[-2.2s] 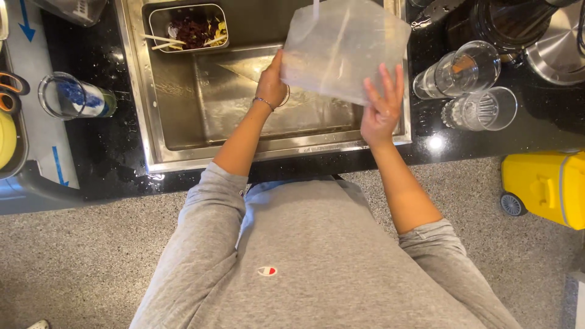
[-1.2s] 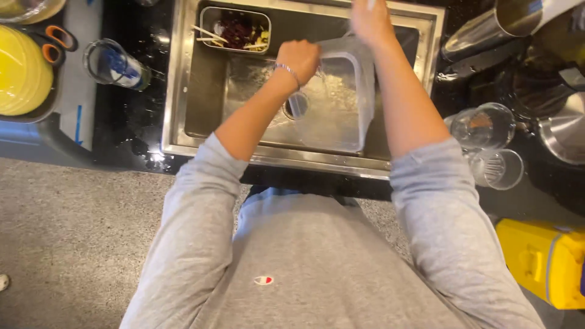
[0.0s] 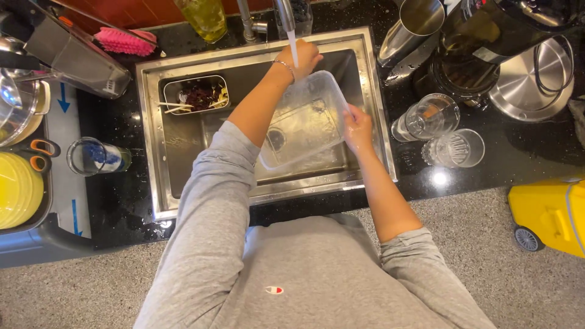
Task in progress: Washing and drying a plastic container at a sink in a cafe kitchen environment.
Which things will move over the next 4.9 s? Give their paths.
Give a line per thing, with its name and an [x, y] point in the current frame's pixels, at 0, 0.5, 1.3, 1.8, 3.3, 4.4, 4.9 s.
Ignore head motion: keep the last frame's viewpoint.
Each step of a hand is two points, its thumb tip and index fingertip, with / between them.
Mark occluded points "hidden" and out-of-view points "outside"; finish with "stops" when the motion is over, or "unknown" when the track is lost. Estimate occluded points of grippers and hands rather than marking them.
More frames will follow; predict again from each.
clear plastic container: [302, 122] [300, 129] [293, 133] [283, 125] [268, 131] [304, 111] [276, 128]
left hand: [321, 57]/[310, 60] [316, 82]/[317, 66] [315, 85]/[314, 85] [254, 107]/[253, 104] [245, 109]/[248, 99] [275, 96]/[270, 104] [246, 125]/[234, 117]
right hand: [345, 111]/[343, 103] [340, 110]/[335, 104] [330, 111]/[325, 104] [319, 88]/[312, 82] [279, 88]/[270, 81] [325, 146]/[331, 105] [337, 127]/[334, 114]

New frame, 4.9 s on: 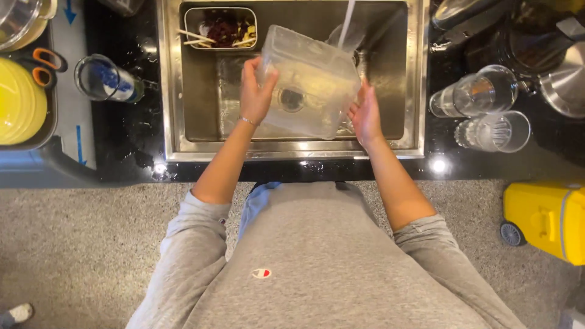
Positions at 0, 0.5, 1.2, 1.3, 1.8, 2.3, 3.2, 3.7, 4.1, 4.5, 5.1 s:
clear plastic container: [306, 82] [284, 89] [271, 80] [266, 76] [275, 86] [279, 62] [329, 84] [335, 88] [329, 84] [344, 77] [315, 96]
left hand: [276, 72]/[262, 61] [251, 89]/[229, 72] [206, 89]/[213, 79] [205, 88]/[208, 78] [252, 125]/[218, 85] [225, 121]/[219, 81] [332, 2]/[326, 6] [366, 44]/[356, 41] [320, 32]/[325, 23] [347, 14]/[344, 4] [274, 56]/[269, 59]
right hand: [373, 91]/[370, 77] [330, 91]/[335, 86] [330, 96]/[331, 80] [332, 95]/[329, 80] [337, 44]/[321, 65] [307, 20]/[323, 33] [370, 102]/[373, 85] [369, 108]/[372, 93] [369, 108]/[373, 92] [378, 101]/[378, 92] [359, 87]/[357, 82]

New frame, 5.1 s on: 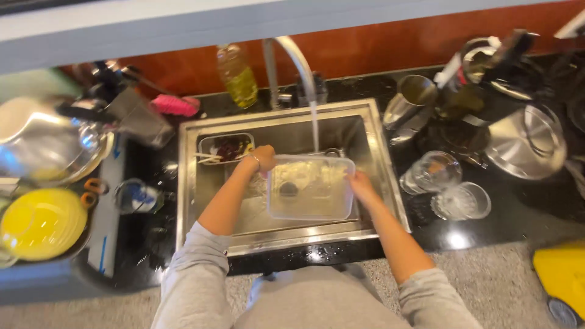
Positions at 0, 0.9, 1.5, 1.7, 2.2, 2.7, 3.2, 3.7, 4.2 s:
clear plastic container: [310, 187] [288, 184] [293, 182] [290, 186] [289, 173] [295, 165] [307, 188] [301, 182] [296, 157]
left hand: [273, 162]/[269, 164] [244, 181]/[240, 191] [249, 181]/[254, 177] [243, 181]/[251, 178] [251, 192]/[247, 182] [237, 154]/[240, 180] [268, 101]/[285, 106] [287, 120]/[289, 120] [264, 166]/[270, 165]
right hand: [346, 176]/[343, 172] [303, 146]/[302, 140] [306, 149]/[307, 143] [313, 166]/[313, 159] [309, 145]/[310, 143] [316, 149]/[318, 144] [342, 181]/[344, 159] [345, 179]/[340, 155] [338, 171]/[324, 148]

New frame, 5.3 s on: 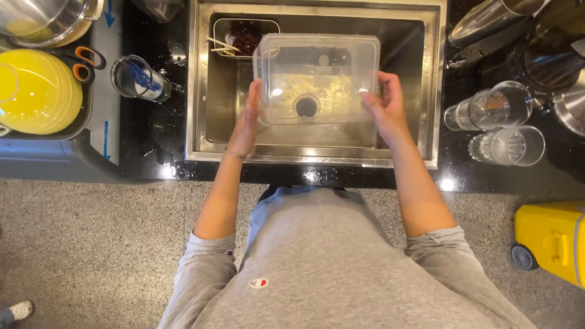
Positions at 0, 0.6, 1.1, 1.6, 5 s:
clear plastic container: [317, 80] [303, 77] [326, 98] [320, 96] outside
left hand: [248, 106]/[254, 80] [248, 98]/[257, 92] [266, 144]/[263, 78] [269, 96]/[262, 75] outside
right hand: [363, 94]/[372, 76] [355, 129]/[363, 108] [386, 109]/[379, 102] [378, 121]/[388, 90] [191, 229]/[200, 225]

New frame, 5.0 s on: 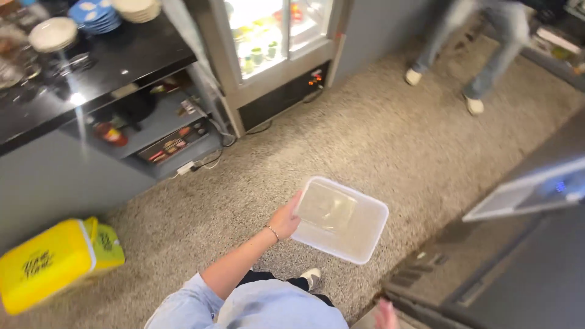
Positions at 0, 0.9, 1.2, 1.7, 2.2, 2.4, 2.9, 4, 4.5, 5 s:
clear plastic container: [336, 219] [221, 217] [251, 204] [304, 195] [403, 227] [422, 240] [435, 186] [565, 131] [557, 142] outside
left hand: [295, 220]/[298, 191] [161, 235]/[164, 223] [137, 219]/[145, 225] [223, 174]/[225, 190] [347, 128]/[382, 135] [378, 131]/[410, 145] [427, 85]/[437, 102] [537, 101]/[533, 103] [535, 108]/[544, 115] outside
right hand: [390, 290]/[380, 285] [265, 230]/[264, 218] [278, 224]/[277, 214] [326, 227]/[324, 226] [401, 273]/[410, 266] [411, 281]/[421, 278] [449, 233]/[456, 225] [582, 173]/outside [559, 168]/[560, 176] outside

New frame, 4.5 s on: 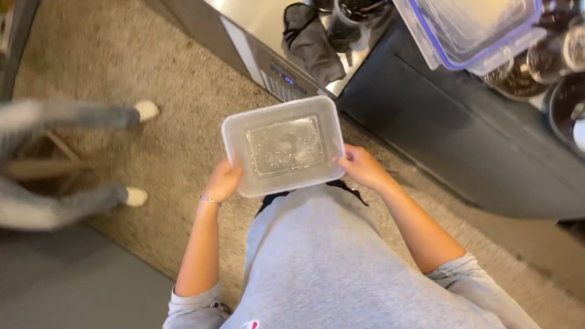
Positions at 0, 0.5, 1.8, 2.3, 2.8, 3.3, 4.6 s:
clear plastic container: [284, 146] [220, 64] [398, 220] [483, 312] outside outside outside
left hand: [239, 168]/[238, 149] [189, 116]/[170, 89] [350, 190]/[385, 167] [455, 273]/[497, 257] outside outside outside
right hand: [336, 161]/[332, 145] [322, 114]/[317, 110] [370, 239]/[364, 224] [448, 310]/[446, 292] outside outside outside

